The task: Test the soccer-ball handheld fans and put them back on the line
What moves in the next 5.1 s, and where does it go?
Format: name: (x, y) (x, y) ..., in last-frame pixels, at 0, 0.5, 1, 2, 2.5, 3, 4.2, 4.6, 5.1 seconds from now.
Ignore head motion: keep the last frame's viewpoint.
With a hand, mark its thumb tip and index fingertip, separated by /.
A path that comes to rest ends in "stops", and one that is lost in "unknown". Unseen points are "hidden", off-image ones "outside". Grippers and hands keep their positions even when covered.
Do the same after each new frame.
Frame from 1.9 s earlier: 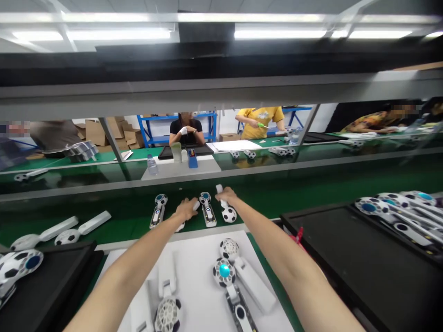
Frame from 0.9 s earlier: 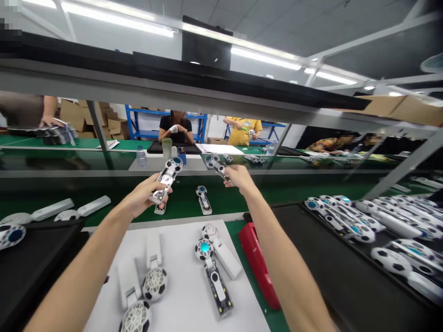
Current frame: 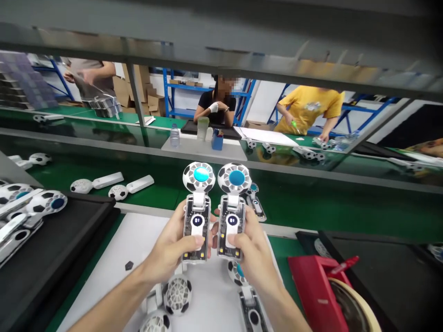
soccer-ball handheld fan: (233, 211) (228, 218) (235, 223) hidden hidden (226, 196) (250, 200) stops
soccer-ball handheld fan: (197, 212) (195, 213) (193, 217) (197, 222) (159, 219) (117, 216) (174, 242) (181, 250) (201, 272)
left hand: (206, 236)/(205, 208) (205, 243)/(205, 209) (201, 236)/(204, 212) (209, 251)/(207, 220) unknown

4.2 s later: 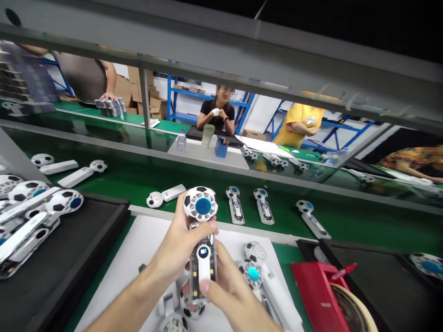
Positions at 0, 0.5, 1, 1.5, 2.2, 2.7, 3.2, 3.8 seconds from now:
soccer-ball handheld fan: (202, 244) (209, 252) (226, 274) (225, 325) stops
soccer-ball handheld fan: (270, 281) (270, 281) (270, 281) (270, 281) (276, 278) (279, 288) (283, 287) (284, 289)
soccer-ball handheld fan: (191, 196) (191, 196) (191, 196) (191, 196) (237, 205) (213, 223) (213, 244) (153, 248)
left hand: (218, 218)/(203, 200) (225, 225)/(208, 197) (235, 245)/(224, 215) (228, 312)/(231, 279) (235, 200)/(230, 191) (205, 215)/(199, 208) (199, 245)/(198, 235) (149, 249)/(148, 241)
right hand: (202, 275)/(197, 235) (205, 283)/(205, 241) (220, 299)/(219, 259) outside/(267, 306) (285, 298)/(287, 278) (287, 297)/(279, 278) (286, 296)/(279, 278) (291, 299)/(282, 282)

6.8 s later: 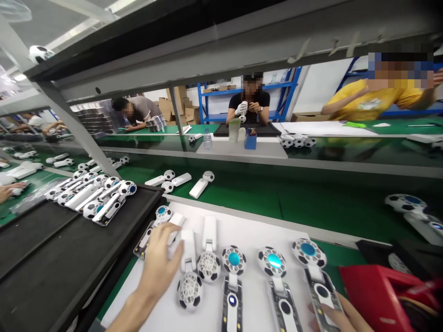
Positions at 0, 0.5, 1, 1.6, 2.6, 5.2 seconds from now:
soccer-ball handheld fan: hidden (334, 296) (346, 305) (308, 201) (270, 190) (270, 185)
soccer-ball handheld fan: (280, 293) (286, 304) (294, 302) (235, 186) (227, 174) (211, 172)
left hand: (181, 244)/(183, 234) outside/(280, 309) (293, 315)/(285, 286) (222, 198)/(245, 194) (238, 216)/(232, 181) (214, 166)/(211, 166)

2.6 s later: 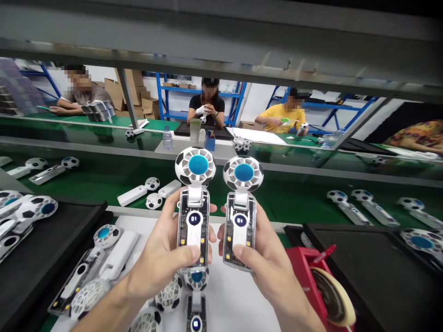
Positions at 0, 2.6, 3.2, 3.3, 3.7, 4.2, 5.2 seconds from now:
soccer-ball handheld fan: (240, 212) (235, 198) (260, 197) stops
soccer-ball handheld fan: (195, 210) (170, 185) (192, 192) stops
soccer-ball handheld fan: (144, 213) (144, 213) (289, 210) (291, 213) hidden hidden (232, 185)
soccer-ball handheld fan: (162, 196) (162, 196) (220, 203) (220, 204) (237, 201) (211, 224) (174, 185)
left hand: (204, 244)/(195, 194) (174, 169)/(171, 169) (221, 191)/(217, 184) (224, 194)/(219, 187) (228, 192)/(224, 180) (199, 214)/(196, 211) (187, 212)/(170, 187)
right hand: (235, 237)/(239, 196) (218, 181)/(220, 182) (253, 195)/(254, 194) (257, 195)/(255, 195) (265, 185)/(258, 187) (259, 206)/(255, 188) (224, 211)/(245, 187)

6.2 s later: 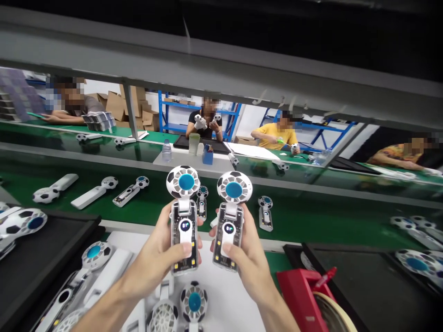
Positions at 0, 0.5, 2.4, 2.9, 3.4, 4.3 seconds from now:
soccer-ball handheld fan: (230, 219) (233, 220) (109, 279) (116, 279) (123, 280) (123, 280)
soccer-ball handheld fan: (184, 219) (177, 222) hidden (206, 212) (216, 212) (216, 212)
soccer-ball handheld fan: (210, 221) (210, 221) (210, 221) (210, 221) (289, 228) (252, 223)
soccer-ball handheld fan: (131, 192) (131, 192) (131, 192) (131, 192) (146, 198) (174, 209)
left hand: (194, 240)/(186, 204) (194, 246)/(190, 208) (138, 190)/(127, 188) (203, 197)/(198, 192) unknown
right hand: (224, 238)/(237, 203) (227, 234)/(238, 200) outside/(109, 274) (245, 222)/(250, 216) (267, 213)/(271, 214) (235, 231)/(233, 203)

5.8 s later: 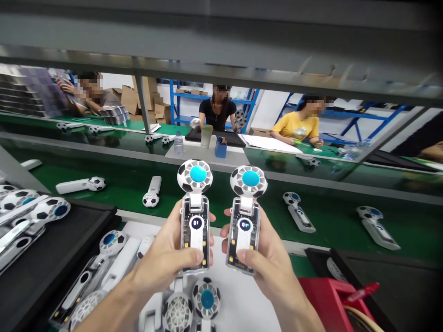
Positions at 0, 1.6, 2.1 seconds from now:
soccer-ball handheld fan: (195, 217) (176, 221) hidden
left hand: (209, 250)/(206, 216) (197, 232)/(193, 221) unknown

